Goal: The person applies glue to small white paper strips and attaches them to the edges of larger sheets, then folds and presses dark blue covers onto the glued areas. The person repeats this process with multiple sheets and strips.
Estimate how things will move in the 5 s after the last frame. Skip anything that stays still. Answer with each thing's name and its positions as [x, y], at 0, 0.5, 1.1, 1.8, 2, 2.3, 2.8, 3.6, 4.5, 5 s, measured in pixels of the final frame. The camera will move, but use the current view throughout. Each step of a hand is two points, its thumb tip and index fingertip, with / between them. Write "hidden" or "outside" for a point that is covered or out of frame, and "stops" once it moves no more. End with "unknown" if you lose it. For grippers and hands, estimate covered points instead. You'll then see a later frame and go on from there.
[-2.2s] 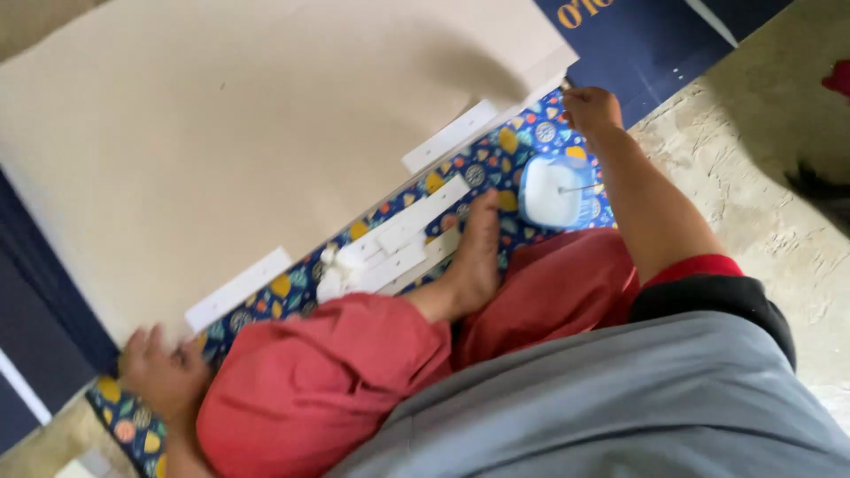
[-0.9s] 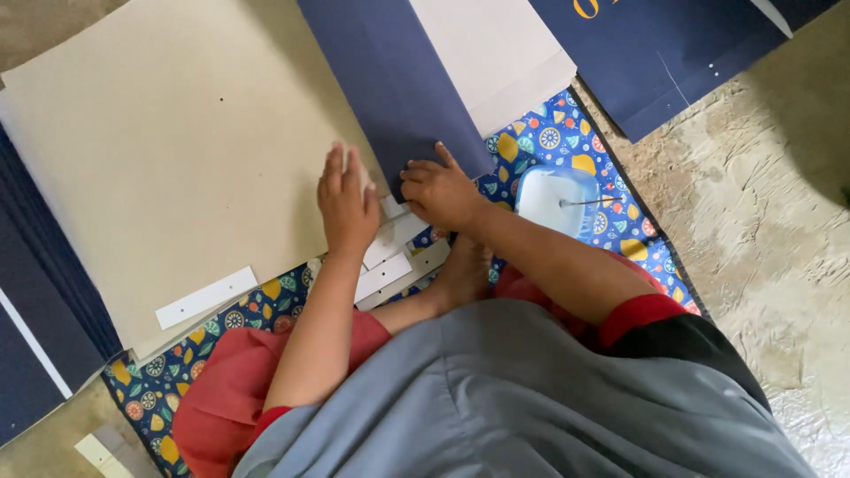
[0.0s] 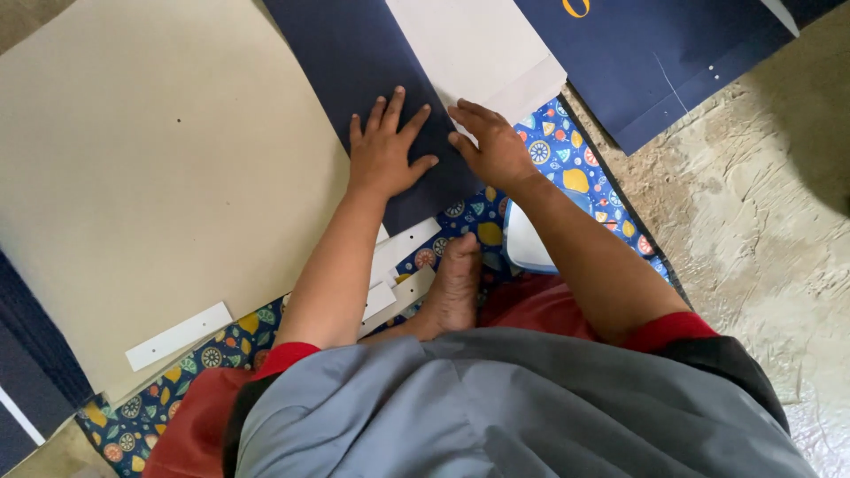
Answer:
navy POLO paper bag sheet with beige inside: [226, 159] [231, 169] [248, 166] [295, 123] [278, 207] [272, 290] [236, 332] [244, 341] [263, 313] [262, 313]
left hand: [432, 162]/[426, 110] [454, 143]/[441, 98] [473, 149]/[456, 100] [432, 212]/[462, 182] [298, 311]/[324, 272] [259, 380]/[262, 362] [244, 415]/[221, 408] [187, 434]/[169, 418] [138, 443]/[152, 454] [305, 357]/[298, 345]
right hand: [452, 137]/[448, 110] [469, 133]/[470, 113] [489, 154]/[500, 141] [494, 190]/[487, 170] [433, 237]/[416, 202] [345, 313]/[319, 298] [307, 340]/[316, 333] [272, 379]/[280, 381] [319, 350]/[322, 343] [292, 375]/[319, 348]

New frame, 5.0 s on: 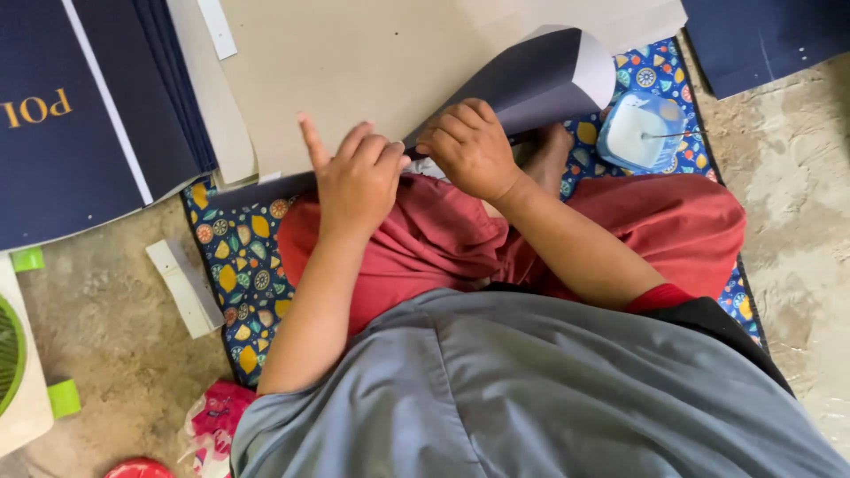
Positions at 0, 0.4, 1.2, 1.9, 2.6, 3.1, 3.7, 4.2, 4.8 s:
navy POLO paper bag sheet with beige inside: [392, 86] [386, 81] [358, 91] [375, 73] [375, 49] [437, 75] [424, 32] [422, 42] [492, 23]
left hand: [406, 151]/[398, 142] [394, 145]/[381, 145] [324, 159]/[323, 163] [366, 173]/[371, 179] [355, 190]/[356, 192] [286, 112]/[284, 134] [274, 161]/[254, 166] [294, 145]/[289, 147] [528, 91]/[523, 67]
right hand: [411, 143]/[430, 136] [428, 138]/[445, 130] [679, 80]/[672, 81] [466, 117]/[465, 112] [480, 90]/[472, 99] [581, 123]/[574, 75] outside [426, 175]/[431, 122] [502, 161]/[504, 166]

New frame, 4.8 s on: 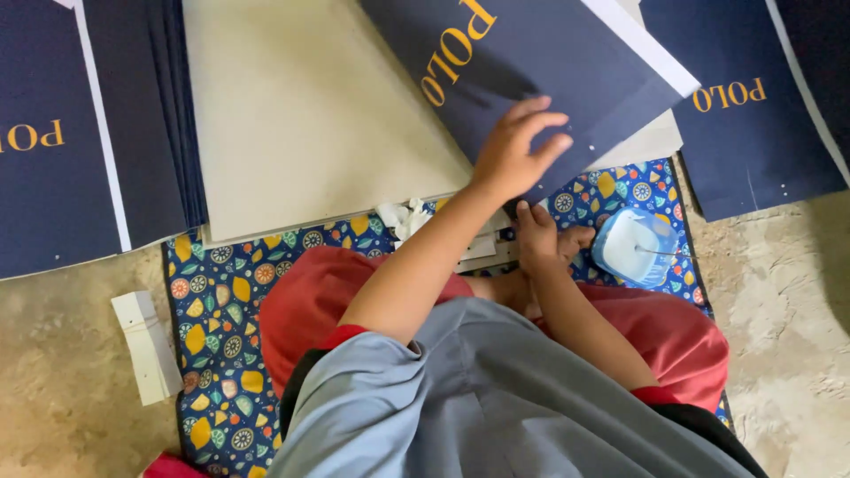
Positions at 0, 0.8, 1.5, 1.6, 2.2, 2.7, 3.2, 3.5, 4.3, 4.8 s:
navy POLO paper bag sheet with beige inside: [531, 73] [542, 77] [574, 82] [578, 81] [568, 84] [528, 90] [406, 103] [407, 111] [434, 114] [429, 106]
left hand: [567, 139]/[564, 117] [510, 126]/[500, 91] [540, 144]/[536, 102] [544, 149]/[543, 108] [544, 133]/[537, 89] [504, 127]/[475, 121] [468, 156]/[446, 158] [491, 178]/[488, 179] [458, 167]/[467, 134] [461, 157]/[459, 135]
right hand: [523, 200]/[523, 204] [543, 197]/[548, 208] [610, 166]/[644, 150] [607, 171]/[637, 161] [600, 175]/[627, 176] [591, 163]/[627, 144] [553, 162]/[554, 160] [563, 153]/[563, 150] [549, 156]/[549, 133] [539, 158]/[548, 133]

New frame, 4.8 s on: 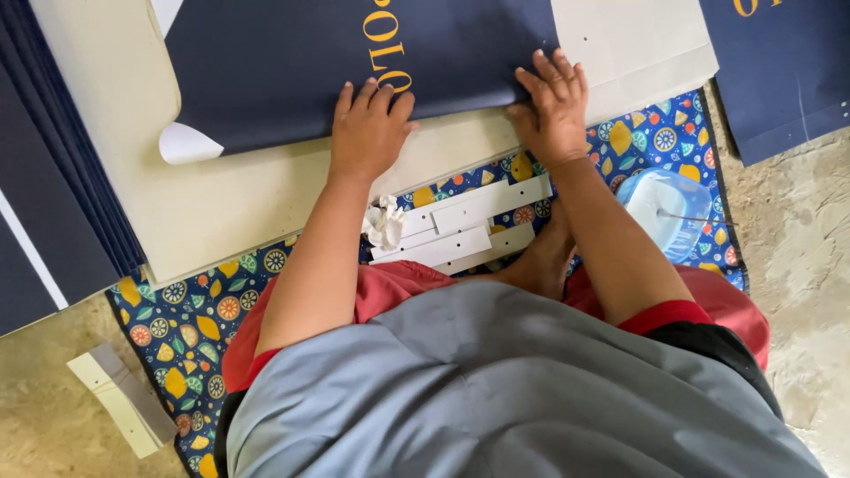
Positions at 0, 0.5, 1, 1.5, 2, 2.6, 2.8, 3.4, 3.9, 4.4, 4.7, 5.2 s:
navy POLO paper bag sheet with beige inside: [359, 64] [325, 44] [321, 97] [362, 99] [376, 95] [380, 102] [377, 106] [385, 110] [359, 110] [368, 115] [365, 117] [368, 109]
left hand: [413, 123]/[403, 95] [403, 113]/[390, 84] [366, 210]/[345, 185] [401, 173]/[388, 130] [497, 142]/[494, 116] [506, 143]/[503, 121] [506, 146]/[507, 132] [403, 181]/[388, 172] [240, 228]/[233, 233] [194, 223]/[203, 232] [189, 223]/[183, 233] [161, 214]/[174, 212]
right hand: [511, 105]/[518, 72] [550, 81]/[577, 21] [609, 156]/[633, 96] [630, 109]/[625, 102] [590, 116]/[603, 93] [538, 124]/[544, 115] [544, 131]/[541, 119] [575, 125]/[577, 134] [585, 111]/[584, 113] [467, 149]/[470, 138] [437, 162]/[449, 167] [444, 162]/[446, 163]

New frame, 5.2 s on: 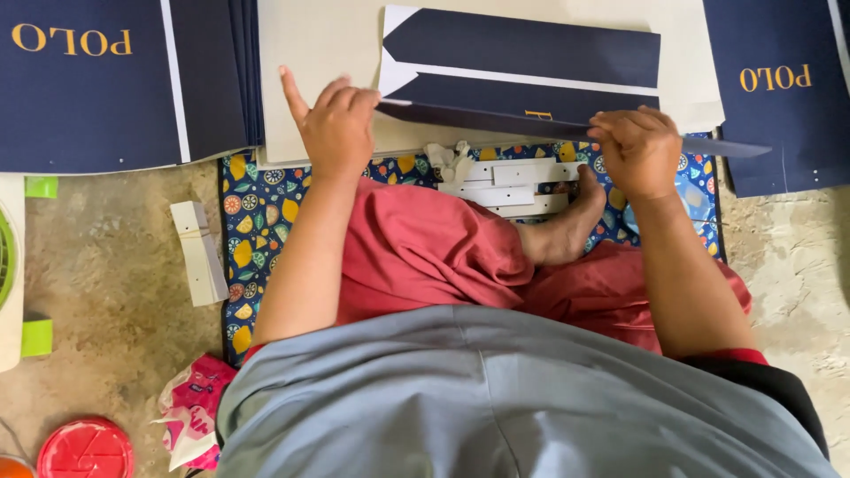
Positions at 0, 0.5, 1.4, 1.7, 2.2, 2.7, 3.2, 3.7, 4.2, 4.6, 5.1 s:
navy POLO paper bag sheet with beige inside: [525, 86] [488, 88] [328, 80] [223, 101] [358, 116] stops
white paper strip with two holes: [526, 171] [526, 171] [526, 171] [526, 171] [526, 171] [526, 171] [526, 171] [526, 171] [526, 171] [526, 171] [527, 201]
white paper strip with two holes: [558, 173] [558, 173] [558, 173] [558, 173] [558, 173] [558, 173] [558, 173] [558, 173] [558, 173] [558, 173] [593, 204]
left hand: [371, 92]/[379, 96] [448, 140]/[456, 145] [256, 115]/[222, 54] [244, 111]/[188, 69] [292, 161]/[291, 132] [362, 124]/[368, 89] [587, 206]/[597, 191] [839, 357]/outside outside outside [593, 206]/[611, 191]
right hand: [594, 124]/[598, 124] [455, 136]/[442, 130] [498, 120]/[500, 105] [357, 108]/[360, 90] [352, 148]/[354, 139] [612, 149]/[612, 140] [615, 200]/[613, 188] [655, 160]/[661, 145] [688, 183]/[700, 168] [789, 213]/[796, 204] [700, 198]/[700, 183]

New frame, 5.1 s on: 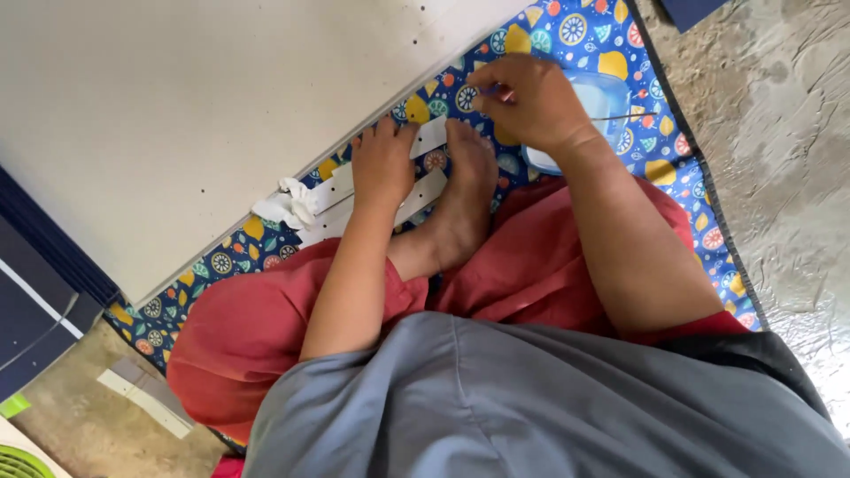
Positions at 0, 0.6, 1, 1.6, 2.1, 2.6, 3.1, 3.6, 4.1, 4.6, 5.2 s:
white paper strip with two holes: [359, 173] [424, 119] [414, 151] [327, 210] [302, 213] [391, 169] [380, 146] stops
white paper strip with two holes: [422, 138] [429, 112] [418, 140] [335, 195] [361, 181] [302, 225] stops
thin glue applicator stick: [624, 117] [624, 117] [624, 117] [624, 117] [624, 117] [575, 119] [533, 121] [517, 120] [525, 105] [525, 105] [529, 95]
left hand: [404, 156]/[413, 127] [431, 153]/[420, 115] [416, 168]/[408, 135] [325, 213]/[303, 174] [267, 220]/[284, 188] [344, 216]/[376, 208] [357, 191]/[369, 182] [361, 188]/[368, 186] [369, 190]/[378, 184] stops
right hand: [483, 101]/[473, 81] [441, 117]/[426, 83] [429, 127]/[410, 105] [336, 191]/[330, 163] [373, 145]/[370, 115] [417, 120]/[417, 112] [536, 130]/[544, 98] [511, 126]/[507, 116] [520, 114]/[515, 107] [522, 109]/[515, 109] [527, 100]/[540, 99]

